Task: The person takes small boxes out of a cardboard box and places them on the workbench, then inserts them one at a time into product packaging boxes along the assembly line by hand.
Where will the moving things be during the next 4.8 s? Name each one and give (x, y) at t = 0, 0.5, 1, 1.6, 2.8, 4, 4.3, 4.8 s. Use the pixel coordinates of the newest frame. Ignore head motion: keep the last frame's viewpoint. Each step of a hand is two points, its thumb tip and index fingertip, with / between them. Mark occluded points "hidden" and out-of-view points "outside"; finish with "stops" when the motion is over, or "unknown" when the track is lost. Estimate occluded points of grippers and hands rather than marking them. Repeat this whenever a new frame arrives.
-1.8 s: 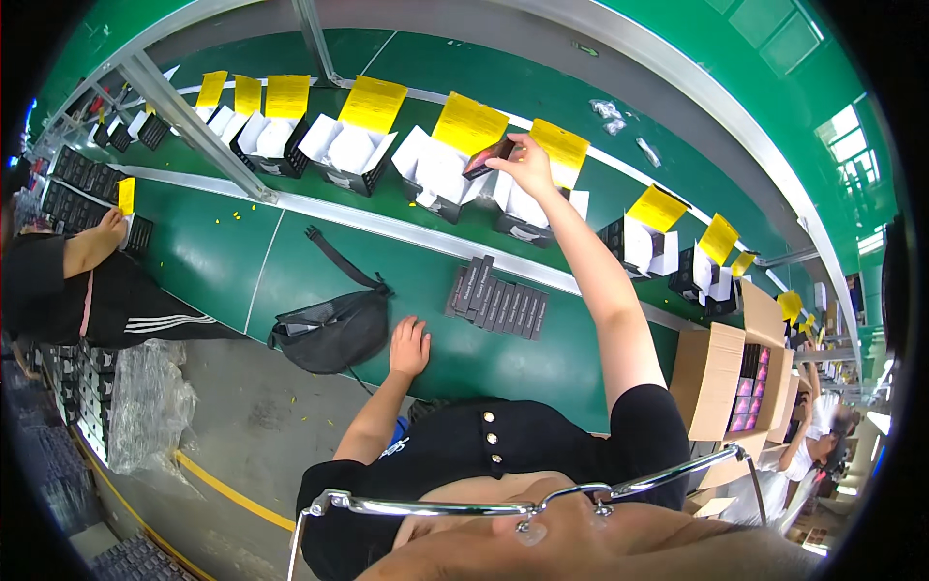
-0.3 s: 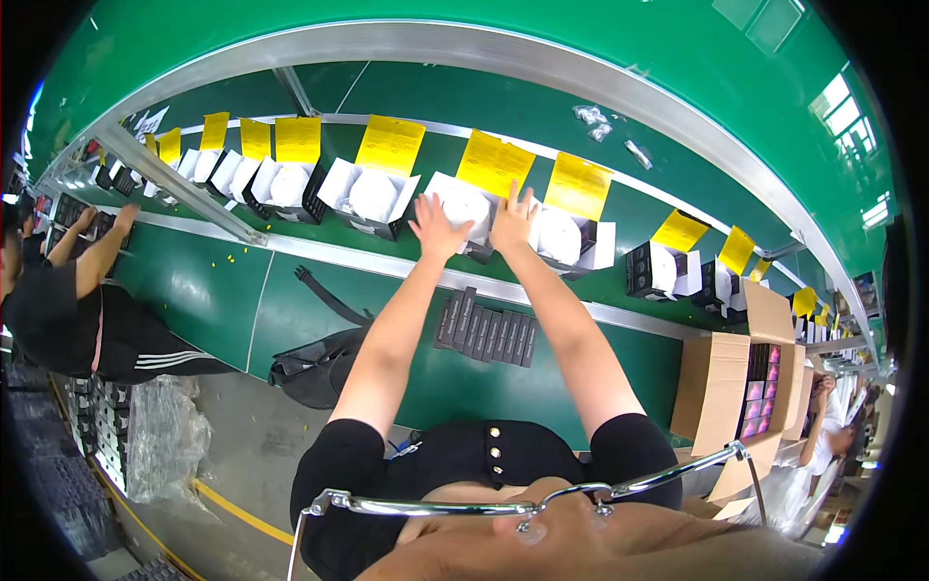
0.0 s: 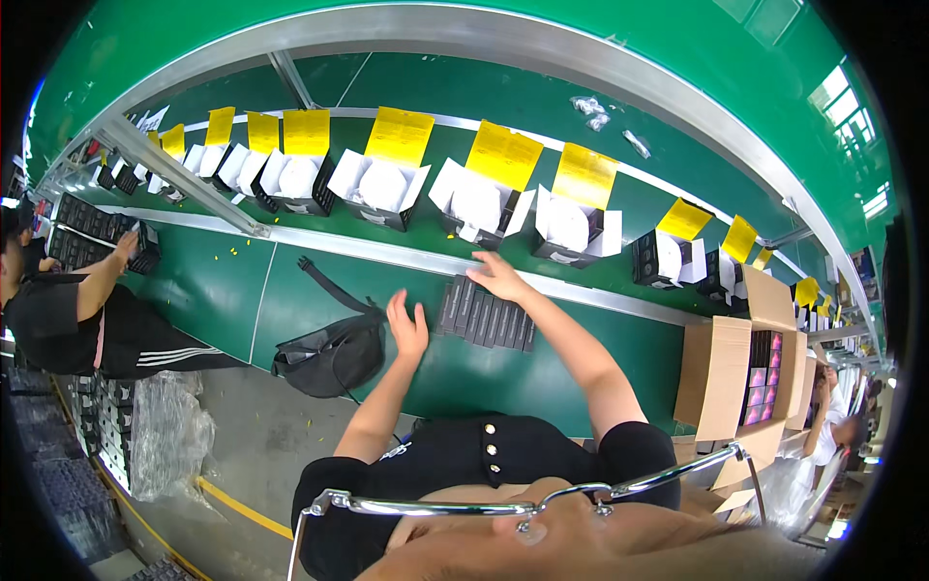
small black and pink box: (476, 288) (485, 283) (478, 232) (445, 189) hidden hidden hidden hidden
open packaging box with yellow lid: (380, 189) (380, 189) (411, 192) (416, 198) (435, 203) (438, 194) stops
left hand: (421, 306)/(404, 291) (408, 262)/(387, 239) (446, 216)/(445, 204) (378, 291)/(374, 279) (437, 208)/(401, 166) (319, 320)/(310, 304) (313, 320)/(303, 303) (298, 317)/(288, 301)
right hand: (469, 273)/(476, 253) (483, 260)/(489, 250) (490, 226)/(504, 205) (434, 183)/(444, 162) (441, 203)/(448, 184) (325, 174)/(340, 153) (318, 169)/(322, 147) (327, 185)/(333, 158)

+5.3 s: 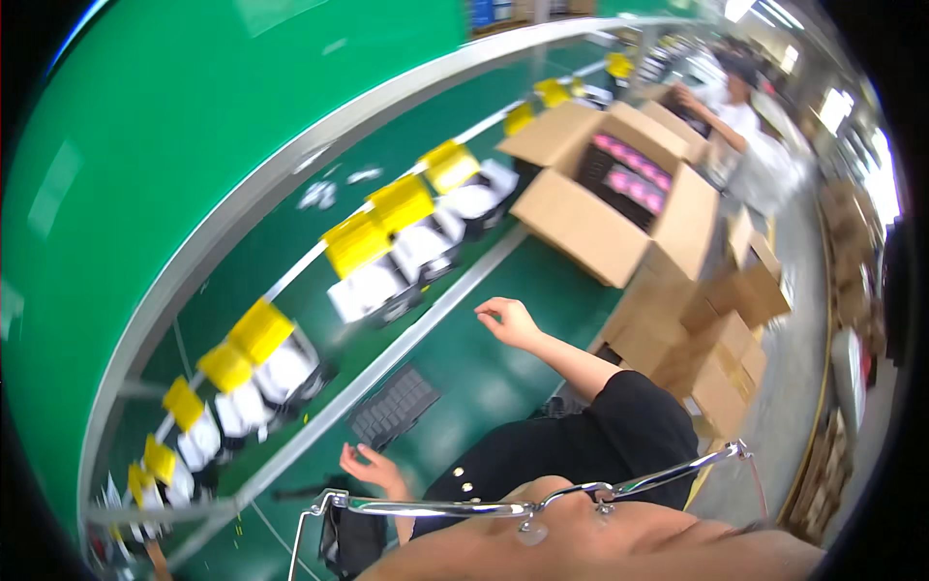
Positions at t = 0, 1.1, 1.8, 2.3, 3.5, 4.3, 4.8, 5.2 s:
stack of small black and pink boxes: (620, 189) (603, 205) (618, 199) (644, 146) (348, 445) (331, 460) (315, 464) (351, 432)
left hand: (362, 445)/(350, 444) (593, 200)/(592, 214) (593, 200)/(596, 212) (605, 146)/(614, 163) (359, 465)/(381, 430) (329, 500)/(332, 502) (304, 489)/(287, 489) (293, 509)/(278, 503)
right hand: (480, 318)/(478, 310) (689, 260)/(691, 253) (626, 200)/(627, 175) (654, 134)/(658, 117) (311, 493)/(308, 473) (374, 491)/(379, 432) (357, 472)/(336, 429) (317, 445)/(322, 422)

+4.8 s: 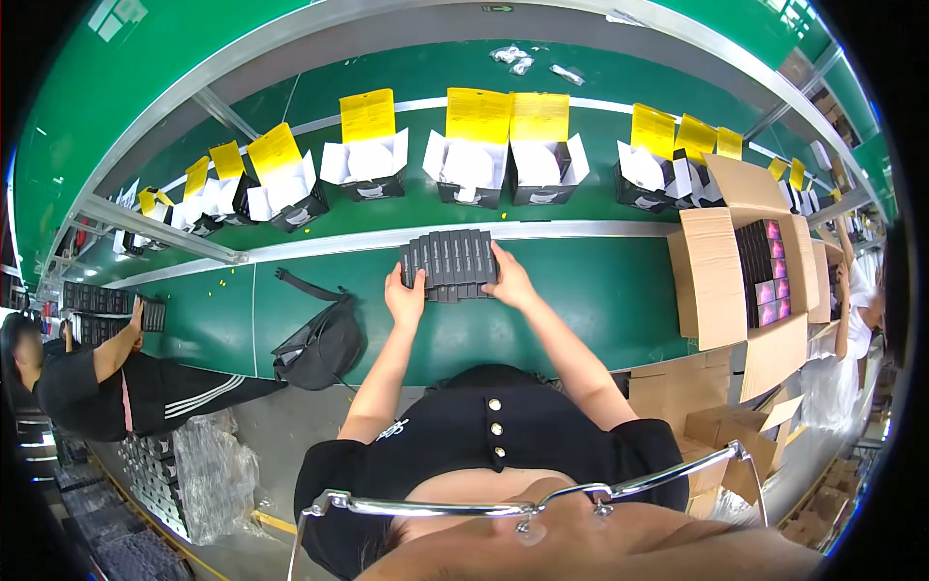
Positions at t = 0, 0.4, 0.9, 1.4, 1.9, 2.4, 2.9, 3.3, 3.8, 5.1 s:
stack of small black and pink boxes: (450, 259) (390, 285) stops
small black and pink box: hidden (478, 254) (495, 144) hidden hidden hidden hidden hidden hidden hidden
small black and pink box: hidden hidden (455, 254) (455, 254) (441, 251) (399, 134) (396, 130) (400, 129) (386, 139) hidden
small black and pink box: hidden hidden hidden hidden hidden (291, 242) (291, 242) (291, 242) (291, 242) (244, 252)
open packaging box with yellow lid: (367, 167) (367, 167) (367, 167) (367, 167) (367, 167) (367, 167) (358, 166) (374, 166) (364, 164) (334, 169)
left hand: (421, 272)/(401, 262) (390, 282)/(376, 269) (388, 326)/(374, 315) (378, 326)/(363, 313) (366, 325)/(352, 313) (351, 326)/(338, 318) (377, 196)/(393, 163) (377, 182)/(396, 164) (375, 184)/(384, 169) (266, 297)/(263, 289)
right hand: (483, 291)/(496, 244) (469, 244)/(478, 230) (493, 151)/(501, 125) (498, 160)/(495, 145) (420, 233)/(419, 220) (386, 145)/(379, 124) (380, 141)/(382, 118) (387, 138)/(390, 112) (375, 141)/(368, 122) (319, 240)/(326, 229)

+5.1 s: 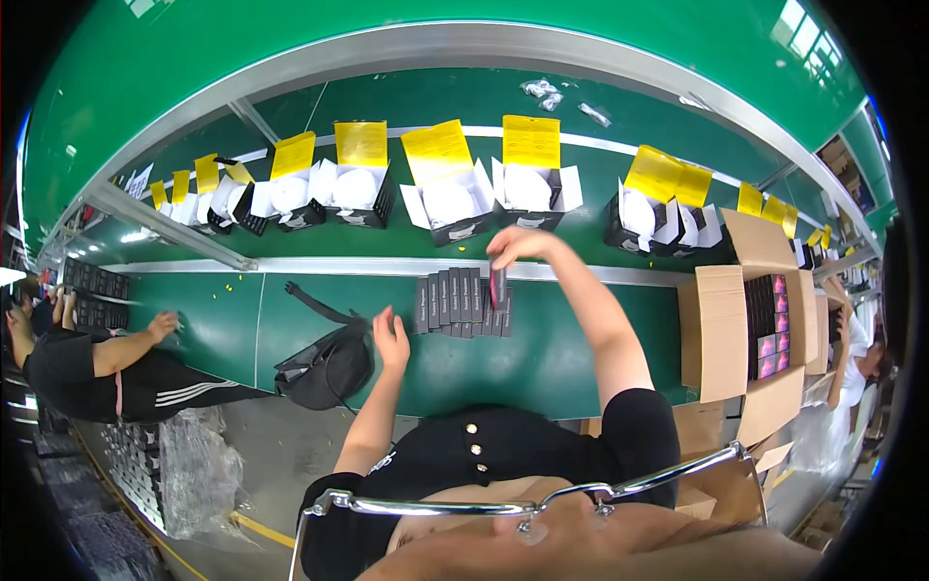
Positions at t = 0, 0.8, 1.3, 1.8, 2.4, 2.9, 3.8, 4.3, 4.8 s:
small black and pink box: (476, 293) (476, 293) (478, 264) (404, 169) hidden hidden hidden hidden hidden
small black and pink box: hidden hidden hidden (373, 291) (373, 291) (373, 291) (332, 289) (255, 173) (286, 186)
left hand: (399, 317)/(393, 307) (400, 345)/(389, 330) (387, 343)/(377, 329) unknown
right hand: (497, 266)/(491, 252) (468, 188)/(462, 179) (448, 243)/(445, 229) (378, 178)/(377, 151) (398, 174)/(398, 162) (402, 171)/(402, 162) (357, 286)/(366, 272) (304, 171)/(306, 147) (322, 175)/(319, 166)

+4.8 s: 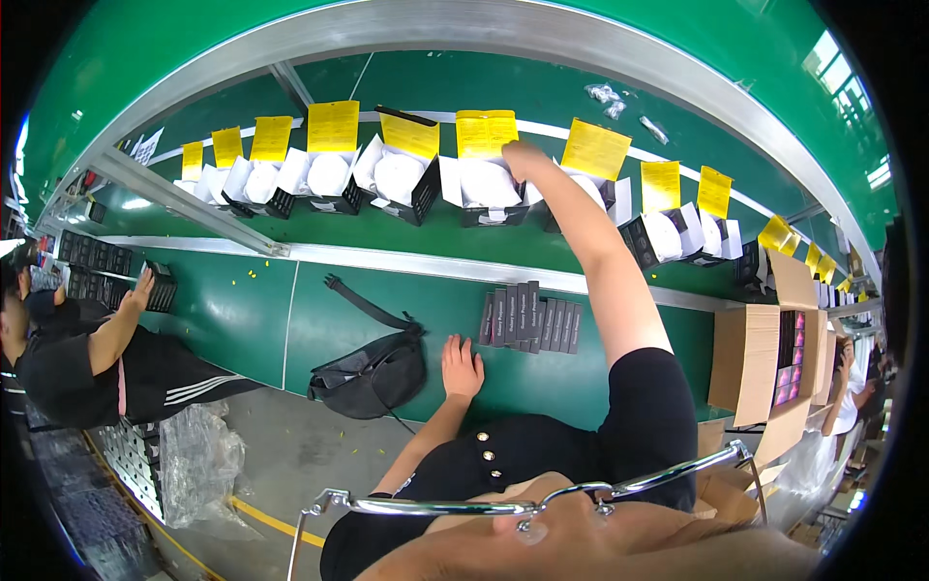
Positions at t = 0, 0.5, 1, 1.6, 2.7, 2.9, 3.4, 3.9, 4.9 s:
small black and pink box: (533, 309) (533, 309) (498, 287) (383, 172) (390, 178) (391, 179) (398, 186) (362, 149) hidden
left hand: (479, 356)/(469, 339) (465, 353)/(454, 336) (448, 352)/(437, 335) (428, 350)/(418, 333) (393, 346)/(382, 328) (384, 345)/(373, 329) (373, 343)/(363, 325) (370, 208)/(360, 189) (406, 192)/(396, 152)
right hand: (519, 173)/(513, 162) (518, 171)/(516, 158) (504, 271)/(500, 258) (411, 171)/(415, 151) (430, 166)/(435, 158) (434, 169)/(437, 154) (439, 163)/(442, 156) (415, 170)/(420, 141) (428, 166)/(434, 158)

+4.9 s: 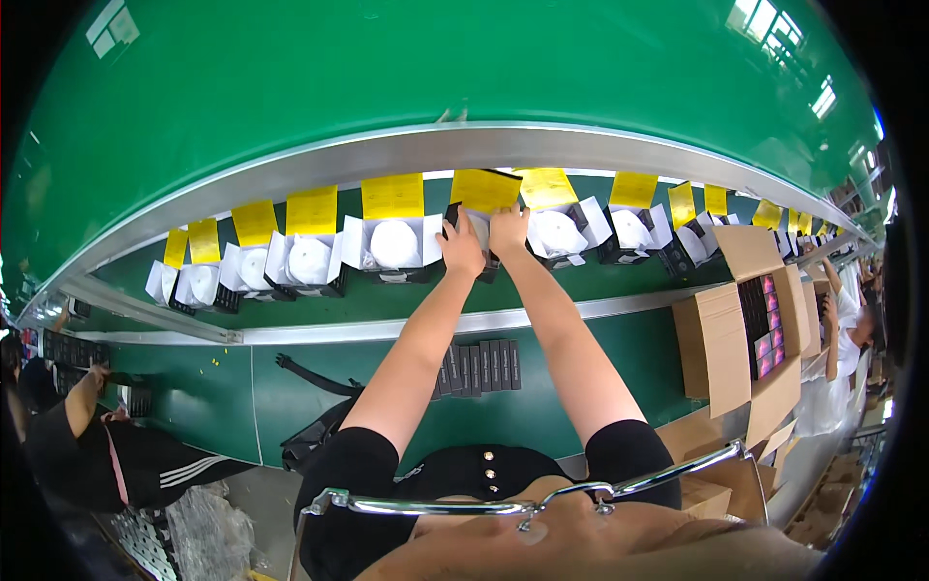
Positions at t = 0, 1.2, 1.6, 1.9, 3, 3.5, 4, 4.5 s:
small black and pink box: (464, 363) (420, 353) (423, 226) (427, 236) (429, 245) (429, 254) (420, 235) (366, 226)
open packaging box with yellow lid: (479, 237) (431, 247) stops
open packaging box with yellow lid: (392, 244) (392, 244) (392, 244) (392, 244) (405, 250) (388, 256) (387, 248) (346, 239)
left hand: (481, 254)/(466, 216) (381, 412)/(371, 397) (373, 412)/(362, 397) (348, 367)/(340, 356) (394, 275)/(424, 236) (385, 292)/(411, 257) (377, 280)/(403, 269) (343, 260)/(358, 248)
right hand: (498, 226)/(501, 218) (412, 338)/(410, 322) (420, 229)/(416, 197) (418, 233)/(413, 217) (427, 235)/(427, 219) (430, 255)/(426, 235) (423, 243)/(419, 216) (376, 233)/(366, 200)

